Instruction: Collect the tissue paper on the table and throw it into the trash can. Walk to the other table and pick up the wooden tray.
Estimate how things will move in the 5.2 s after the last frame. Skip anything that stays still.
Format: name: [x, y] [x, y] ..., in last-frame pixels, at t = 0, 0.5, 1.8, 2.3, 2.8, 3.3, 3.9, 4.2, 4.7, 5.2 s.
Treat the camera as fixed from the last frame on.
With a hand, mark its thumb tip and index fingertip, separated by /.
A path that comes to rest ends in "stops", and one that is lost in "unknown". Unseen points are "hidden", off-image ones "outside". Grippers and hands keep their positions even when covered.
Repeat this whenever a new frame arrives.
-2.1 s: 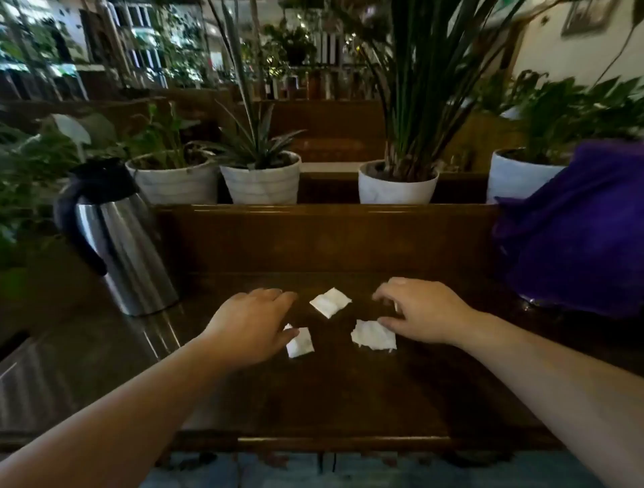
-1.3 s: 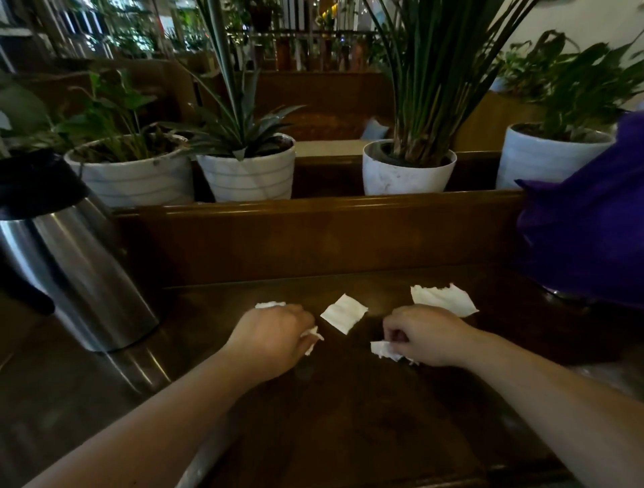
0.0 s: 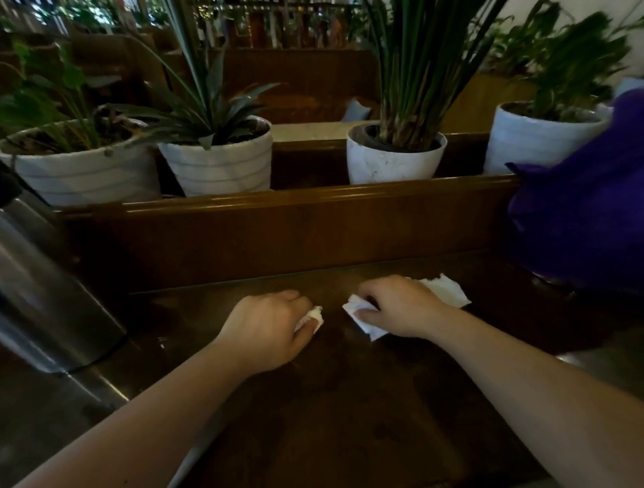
small folded white tissue: [311, 319] [369, 306] outside outside outside hidden hidden hidden hidden hidden
torn white tissue: [362, 310] [433, 293] outside outside outside hidden hidden hidden hidden hidden
left hand: [319, 319]/[316, 308] [378, 306]/[372, 293] outside outside outside outside outside unknown
right hand: [354, 313]/[360, 307] [423, 291]/[435, 287] outside outside outside outside outside unknown

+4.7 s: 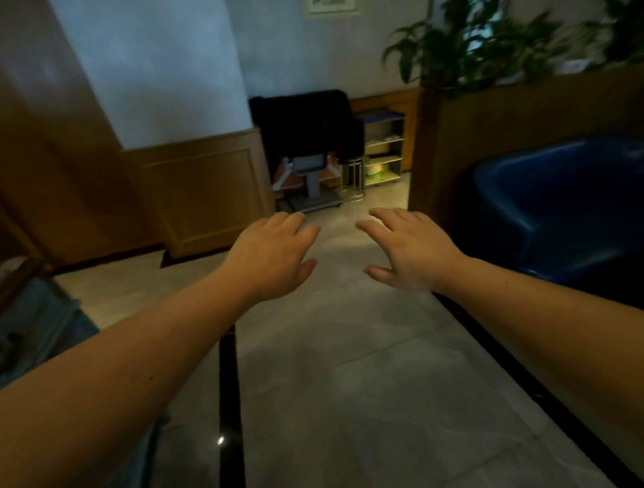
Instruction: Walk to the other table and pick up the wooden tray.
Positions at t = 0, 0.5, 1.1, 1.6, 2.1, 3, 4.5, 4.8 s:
left hand: [317, 260]/[317, 226] outside outside outside outside outside outside outside
right hand: [362, 268]/[359, 220] outside outside outside outside outside outside outside

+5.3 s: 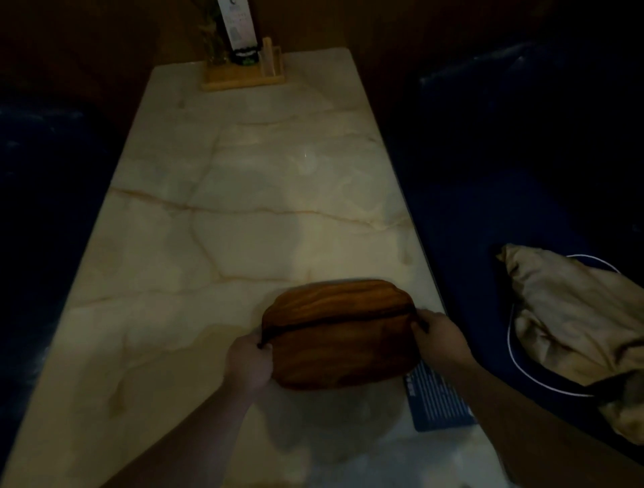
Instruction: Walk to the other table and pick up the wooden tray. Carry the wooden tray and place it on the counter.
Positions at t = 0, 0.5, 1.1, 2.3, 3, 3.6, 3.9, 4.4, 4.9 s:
wooden tray with dark stripe: [340, 334] [335, 322] [144, 150] hidden hidden hidden hidden hidden hidden
left hand: [268, 345]/[270, 333] [250, 347]/[270, 330] outside unknown
right hand: [413, 319]/[408, 314] [417, 309]/[416, 309] [330, 76]/[319, 108] unknown

